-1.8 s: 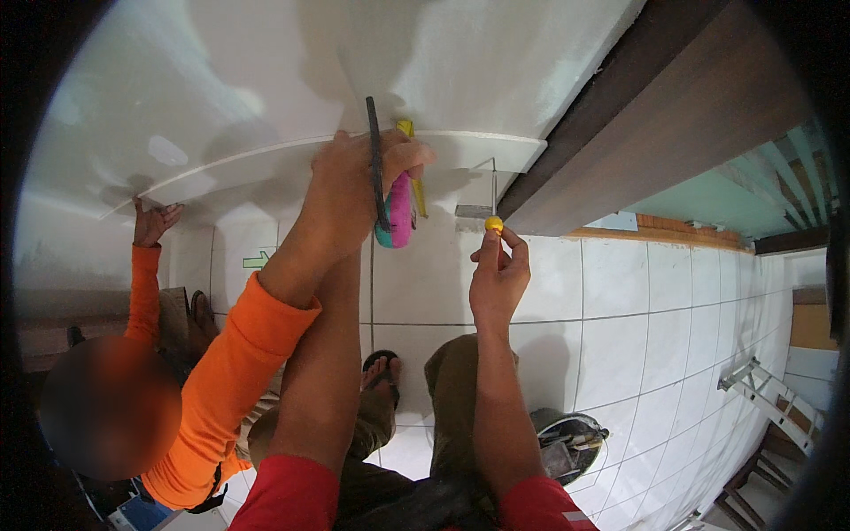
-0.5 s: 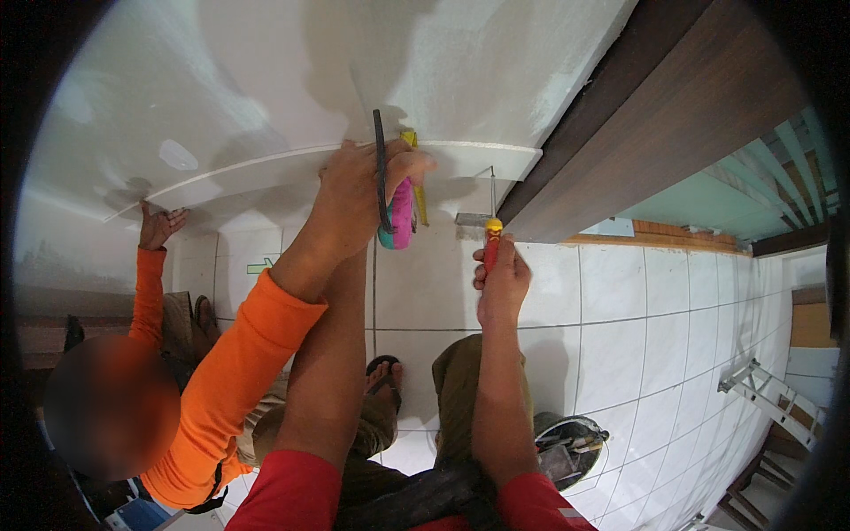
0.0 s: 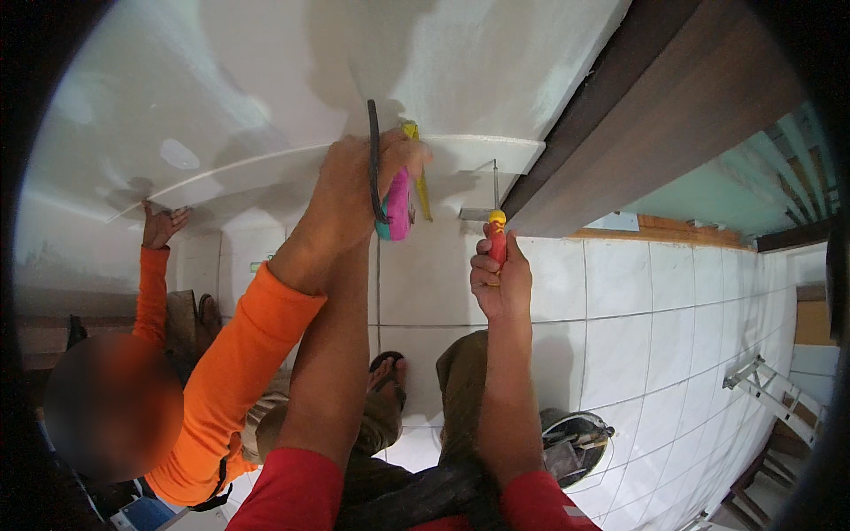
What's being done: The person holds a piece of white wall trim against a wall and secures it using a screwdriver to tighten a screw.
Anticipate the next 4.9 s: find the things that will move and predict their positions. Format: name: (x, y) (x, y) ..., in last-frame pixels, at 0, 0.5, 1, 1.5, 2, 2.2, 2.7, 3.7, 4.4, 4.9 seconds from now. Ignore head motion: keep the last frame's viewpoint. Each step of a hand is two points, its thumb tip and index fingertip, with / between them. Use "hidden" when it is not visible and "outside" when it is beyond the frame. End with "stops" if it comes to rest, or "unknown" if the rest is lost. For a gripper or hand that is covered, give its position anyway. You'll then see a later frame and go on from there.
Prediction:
right hand: (507, 229)/(490, 227) (508, 231)/(490, 230) (497, 226)/(479, 231) (495, 232)/(507, 232) (499, 232)/(503, 234) (498, 235)/(507, 234) (492, 234)/(500, 233) (494, 228)/(497, 238) (513, 228)/(502, 230) (508, 226)/(509, 223)

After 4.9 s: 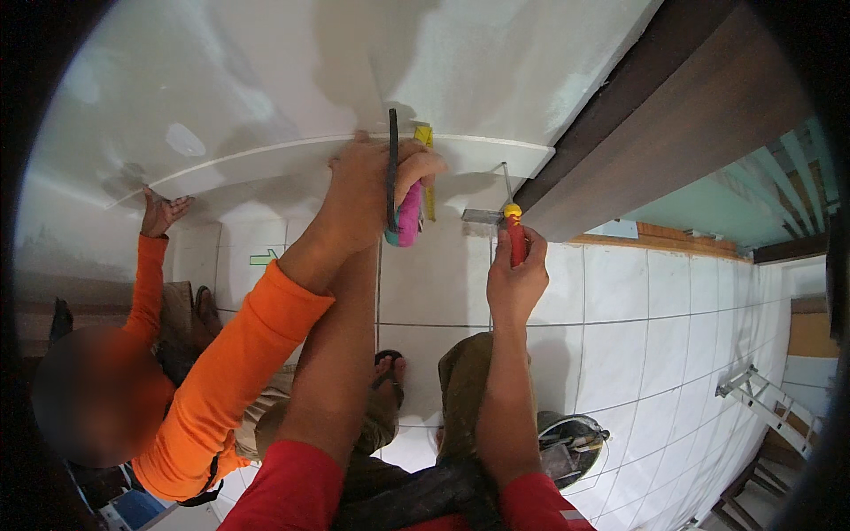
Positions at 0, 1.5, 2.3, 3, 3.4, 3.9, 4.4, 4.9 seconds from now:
red and yellow screwdriver: (513, 216) (487, 250) (492, 270) (485, 268) (481, 267) (484, 265) (440, 287) (341, 337)
long white trim board: (319, 154) (434, 157) (223, 198) stops
small dark screw: hidden hidden hidden hidden hidden hidden (356, 341) (278, 300)
left hand: (424, 182)/(435, 169) (409, 184)/(413, 171) (352, 359)/(353, 349) (344, 360)/(344, 358) (347, 361)/(345, 360) (348, 360)/(345, 356) (357, 348)/(349, 341) (279, 304)/(287, 300)
right hand: (519, 230)/(519, 227) (500, 250)/(489, 251) (480, 276)/(481, 283) unknown

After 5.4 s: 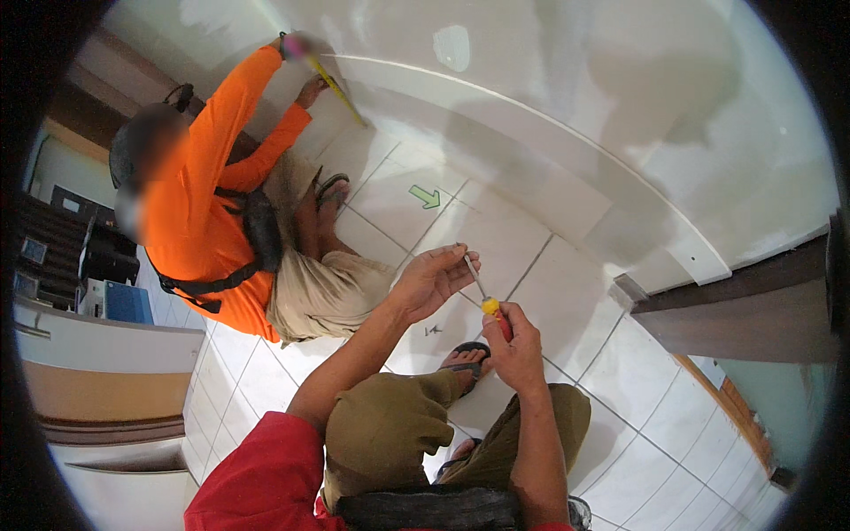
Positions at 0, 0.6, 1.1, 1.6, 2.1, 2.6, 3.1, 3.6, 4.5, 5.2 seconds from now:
red and yellow screwdriver: (491, 307) (443, 318) (416, 356) (379, 405) (333, 465) (340, 480) (332, 469) (322, 430) (280, 299) (275, 156)
small dark screw: (462, 247) (456, 224) (480, 313) (447, 475) (444, 502) (441, 530) (439, 466) (331, 304) (282, 199) (320, 112)
left hand: (457, 248)/(466, 250) (448, 236)/(463, 239) (464, 326)/(487, 310) (470, 425)/(487, 402) (402, 410)/(394, 378) (406, 422)/(394, 389) (408, 418)/(399, 374) (411, 392)/(398, 354) (337, 329)/(328, 288) (390, 209)/(390, 194)
right hand: (490, 316)/(492, 313) (446, 314)/(440, 303) (510, 358)/(526, 304) (505, 409)/(504, 394) (473, 425)/(462, 419) (489, 484)/(483, 431) (467, 439)/(454, 403) (415, 385)/(402, 370) (564, 298)/(570, 288) (533, 130)/(542, 127)

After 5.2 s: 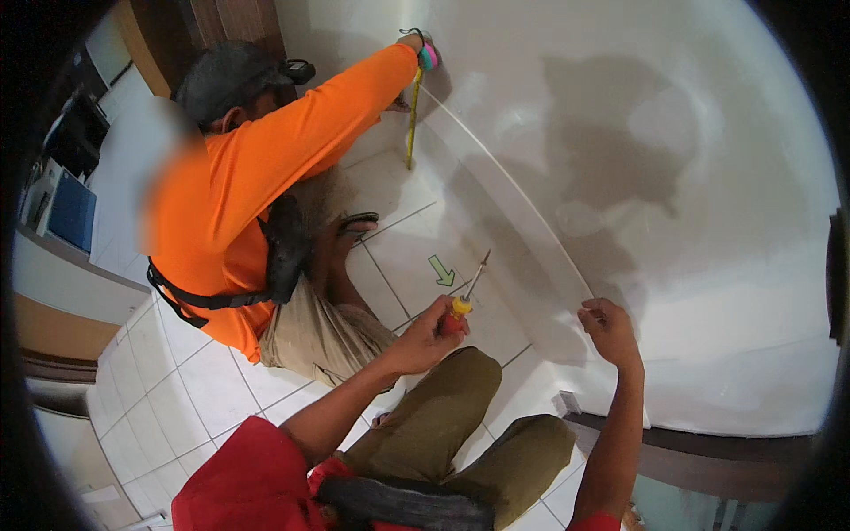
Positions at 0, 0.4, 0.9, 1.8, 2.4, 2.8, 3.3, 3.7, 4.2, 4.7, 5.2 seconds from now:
red and yellow screwdriver: (460, 308) (439, 209) (430, 201) (412, 218) (403, 205) (387, 101) stops
long white trim board: (538, 239) (538, 239) (538, 239) (505, 215) (499, 216) (510, 217) (499, 195) stops
small dark screw: (487, 255) (447, 174) (438, 171) (401, 195) (383, 195) (415, 93) stops
left hand: (466, 333)/(467, 315) (439, 228)/(438, 236) (427, 217)/(425, 218) (409, 241)/(406, 237) (392, 259)/(401, 249) (479, 224)/(466, 217) (523, 206)/(494, 199) (529, 208)/(497, 202) (541, 212)/(497, 200) stops
right hand: (587, 315)/(590, 309) (525, 392)/(534, 373) (540, 393)/(543, 369) (537, 278)/(537, 268) (538, 293)/(534, 274) (540, 296)/(537, 278) (541, 300)/(537, 284) stops

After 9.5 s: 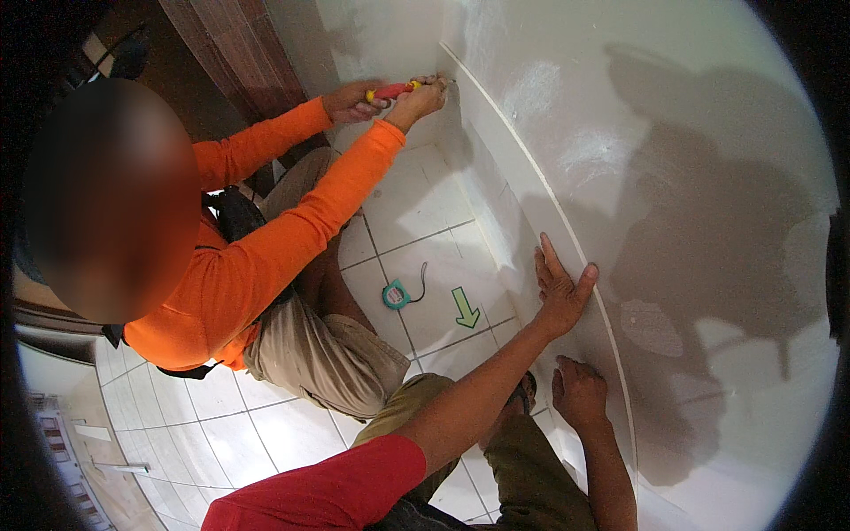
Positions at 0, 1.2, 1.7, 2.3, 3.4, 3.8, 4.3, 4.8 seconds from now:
long white trim board: (551, 228) (550, 229) (550, 230) (551, 231) (548, 229) (567, 268) (574, 300) (589, 338)
right hand: (560, 374)/(564, 361) (559, 375)/(563, 361) (559, 375)/(563, 362) (559, 376)/(563, 361) (558, 376)/(561, 363) (576, 463)/(588, 447) (579, 484)/(586, 475) (609, 477)/(611, 471)

